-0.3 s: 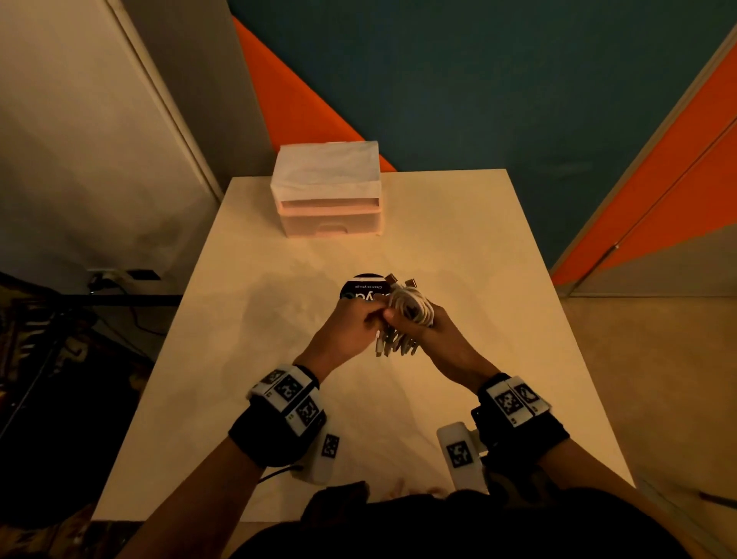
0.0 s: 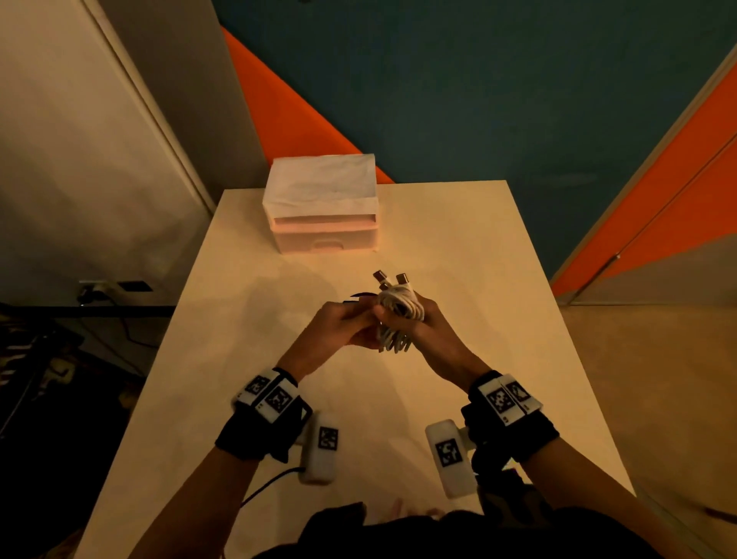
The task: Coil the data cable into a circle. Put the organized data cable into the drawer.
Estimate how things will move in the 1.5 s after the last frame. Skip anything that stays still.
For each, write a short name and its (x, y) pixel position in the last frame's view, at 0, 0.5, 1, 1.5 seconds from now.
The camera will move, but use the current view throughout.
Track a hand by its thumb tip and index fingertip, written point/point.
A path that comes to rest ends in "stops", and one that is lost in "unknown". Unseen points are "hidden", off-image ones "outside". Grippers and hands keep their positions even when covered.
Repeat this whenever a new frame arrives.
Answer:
coiled white data cable: (398, 310) (408, 248) (433, 284) (404, 242)
left hand: (380, 308)/(389, 305) (330, 243)/(338, 251) (317, 232)/(337, 249) (316, 262)/(319, 268)
right hand: (376, 305)/(366, 297) (385, 249)/(383, 244) (418, 286)/(417, 279) (385, 241)/(385, 238)

